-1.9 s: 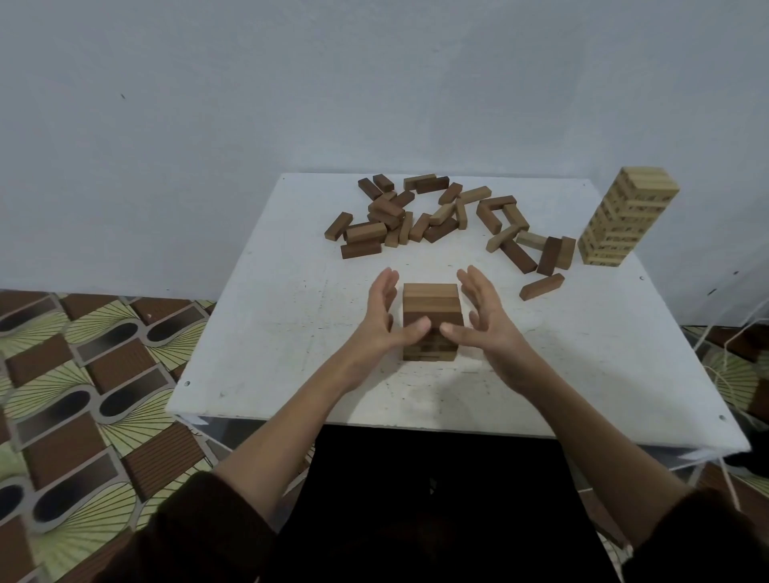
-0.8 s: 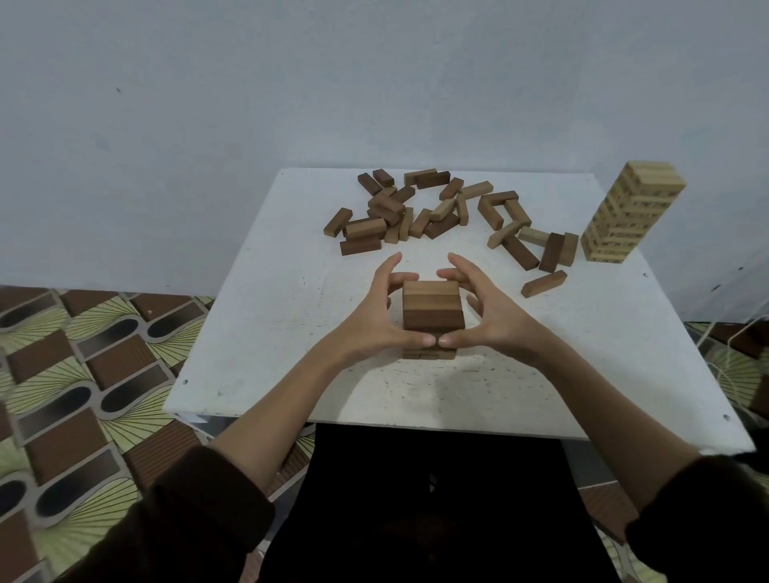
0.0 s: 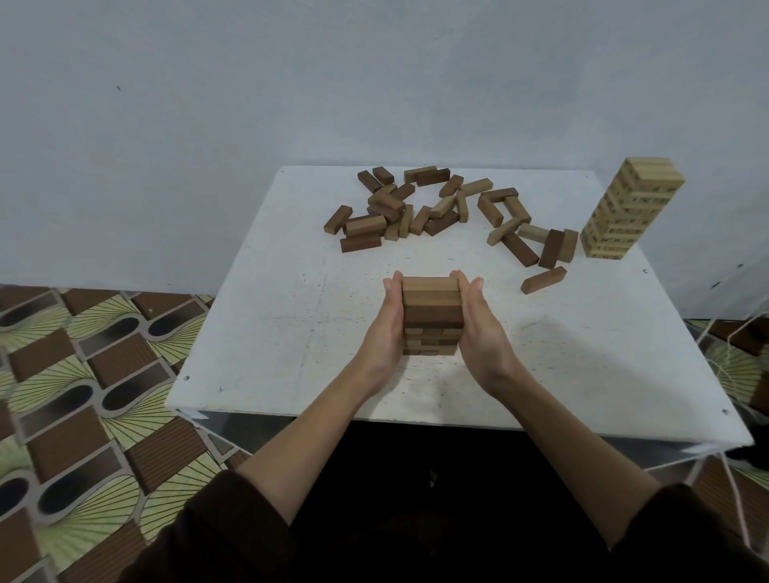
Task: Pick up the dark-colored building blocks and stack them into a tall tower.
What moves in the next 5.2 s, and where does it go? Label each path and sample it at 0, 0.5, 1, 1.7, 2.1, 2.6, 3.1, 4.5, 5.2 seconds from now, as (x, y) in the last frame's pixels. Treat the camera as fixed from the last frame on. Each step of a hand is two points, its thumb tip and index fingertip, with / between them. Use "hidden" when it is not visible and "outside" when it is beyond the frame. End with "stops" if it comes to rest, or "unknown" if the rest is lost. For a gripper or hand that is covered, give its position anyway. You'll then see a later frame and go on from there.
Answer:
left hand: (398, 285)/(410, 279) (435, 343)/(400, 260) (434, 337)/(400, 261) (428, 347)/(399, 266) (430, 347)/(399, 268) (426, 360)/(403, 272) (425, 360)/(403, 271) (403, 361)/(396, 277) (362, 262)/(361, 229)
right hand: (471, 280)/(450, 269) (436, 345)/(451, 263) (432, 338)/(446, 259) (427, 345)/(445, 261) (427, 347)/(447, 263) (431, 355)/(449, 268) (430, 355)/(450, 273) (457, 363)/(449, 278) (448, 253)/(429, 236)

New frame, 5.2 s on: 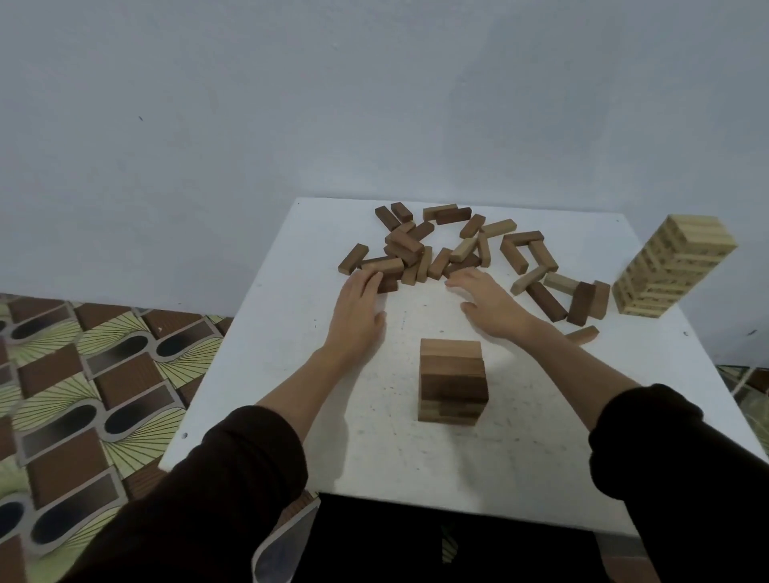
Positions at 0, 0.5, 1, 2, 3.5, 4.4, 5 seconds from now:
dark brown wooden block: (384, 286) (373, 273) (387, 286) (411, 305) (433, 352) (433, 363) (433, 363)
tan wooden block: (383, 267) (389, 274) (403, 298) (425, 308) (454, 352) (455, 364) (455, 364)
light brown wooden block: (440, 262) (428, 273) (434, 300) (441, 308) (477, 353) (477, 364) (477, 364)
left hand: (376, 309)/(377, 273) (396, 288)/(399, 278) (397, 308)/(399, 295) (438, 330)/(420, 278) (456, 383)/(452, 283) (458, 406)/(434, 300) (457, 399)/(435, 301)
right hand: (468, 302)/(448, 282) (455, 290)/(433, 280) (454, 310)/(440, 306) (431, 329)/(433, 281) (457, 382)/(455, 303) (461, 404)/(468, 307) (452, 401)/(456, 310)

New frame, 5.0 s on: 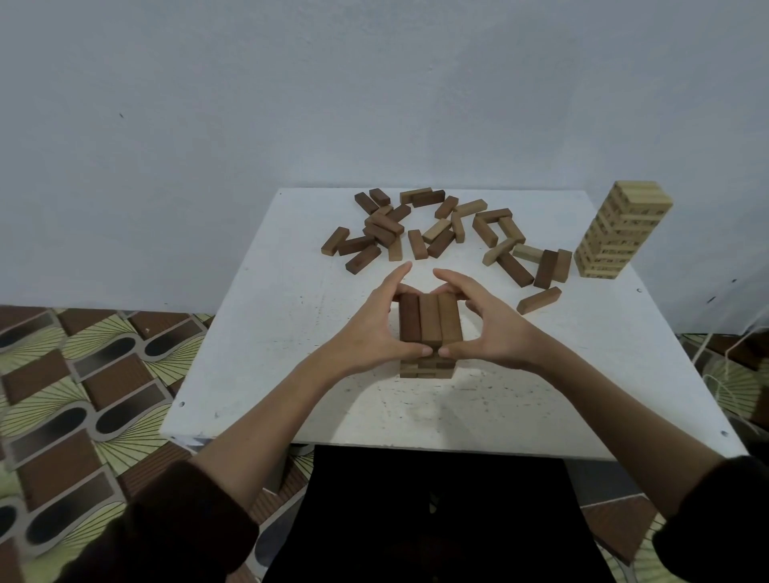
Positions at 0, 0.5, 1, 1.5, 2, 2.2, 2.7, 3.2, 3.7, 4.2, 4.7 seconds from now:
dark brown wooden block: (363, 258) (363, 258) (363, 258) (363, 258) (363, 258) (363, 258) (368, 256) (384, 263) (393, 267) (392, 265) (407, 268)
medium brown wooden block: (417, 244) (417, 244) (417, 244) (417, 244) (417, 244) (417, 244) (417, 244) (405, 265) (409, 262) (407, 266) (410, 278)
dark brown wooden block: (441, 243) (441, 243) (441, 243) (441, 243) (441, 243) (441, 243) (443, 236) (417, 268) (410, 282) (409, 283) (415, 289)
left hand: (433, 349)/(410, 265) (435, 347)/(410, 266) (398, 273)/(395, 291) (410, 312)/(414, 291) (387, 290)/(387, 288) (365, 284)/(362, 270) (368, 283)/(361, 259) (415, 282)/(390, 258) (426, 293)/(395, 256) (413, 291)/(389, 252) (416, 306)/(402, 254)
right hand: (428, 351)/(429, 272) (431, 348)/(431, 272) (447, 288)/(449, 273) (446, 307)/(433, 294) (463, 296)/(456, 283) (467, 272)/(457, 261) (452, 272)/(426, 244) (445, 272)/(424, 240) (411, 289)/(411, 247) (409, 290)/(411, 246) (415, 300)/(414, 249)

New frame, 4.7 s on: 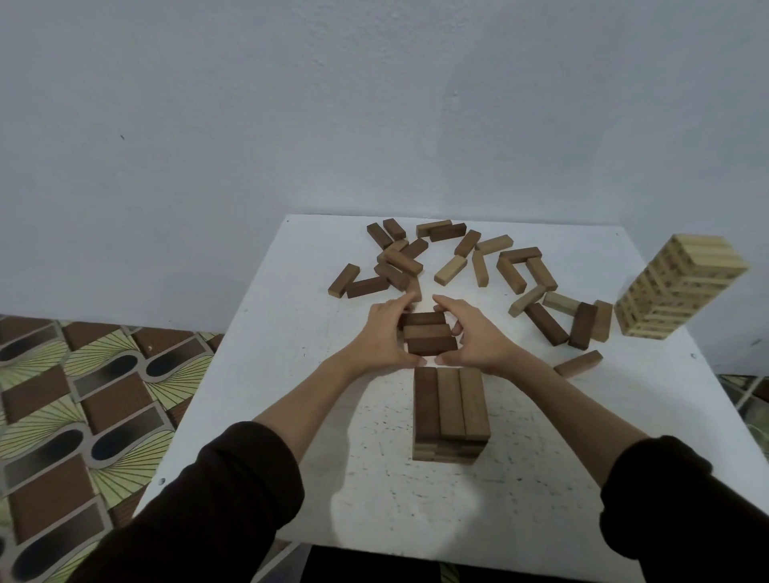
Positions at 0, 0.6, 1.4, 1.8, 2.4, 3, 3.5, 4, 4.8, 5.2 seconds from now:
dark brown wooden block: (423, 319) (434, 296) (447, 371) stops
medium brown wooden block: (427, 331) (439, 310) (452, 392) stops
dark brown wooden block: (431, 345) (444, 325) (461, 418) stops
left hand: (433, 365)/(417, 300) (433, 338)/(426, 268) (447, 435)/(439, 326) (454, 441)/(432, 325) (423, 396)/(406, 340) (406, 382)/(435, 365) (468, 468)/(418, 334) (458, 439)/(428, 326) unknown
right hand: (432, 357)/(431, 296) (443, 335)/(447, 268) (457, 427)/(460, 335) (457, 434)/(462, 336) (517, 384)/(490, 347) (507, 393)/(474, 351) (452, 450)/(485, 334) (453, 430)/(473, 325) (501, 370)/(462, 355) (502, 368)/(467, 342)

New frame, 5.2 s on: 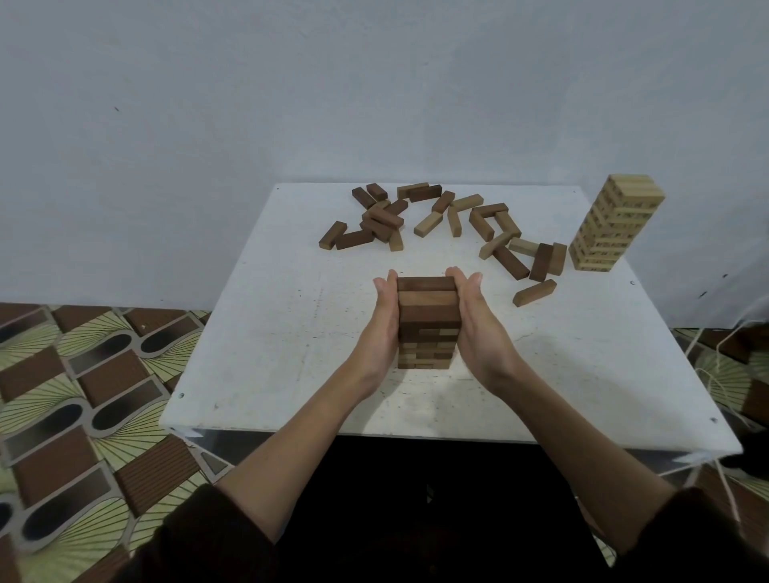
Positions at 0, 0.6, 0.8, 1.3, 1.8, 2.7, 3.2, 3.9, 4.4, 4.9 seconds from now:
brown wooden block: (333, 234) (333, 234) (333, 234) (332, 224) (326, 222) (367, 256) (366, 261) (378, 243) (403, 257) (407, 292)
dark reddish-brown wooden block: (354, 239) (354, 239) (354, 239) (354, 231) (349, 229) (380, 257) (381, 265) (393, 246) (424, 259) (429, 293)
dark brown wooden block: (377, 228) (377, 228) (377, 228) (370, 218) (382, 239) (393, 256) (394, 262) (408, 241) (444, 255) (449, 291)
left hand: (392, 278)/(402, 273) (371, 278)/(366, 264) (357, 296)/(351, 277) (356, 251)/(355, 223) (341, 233)/(339, 228) (391, 273)/(377, 249) (392, 288)/(366, 232) (401, 267)/(381, 195) (431, 286)/(406, 186) (440, 327)/(413, 224)
right hand: (467, 272)/(440, 266) (495, 255)/(457, 258) (449, 259)/(438, 259) (394, 237)/(373, 224) (398, 249)/(382, 248) (392, 282)/(385, 237) (387, 286)/(384, 233) (397, 264)/(389, 205) (431, 283)/(421, 207) (433, 320)/(432, 235)

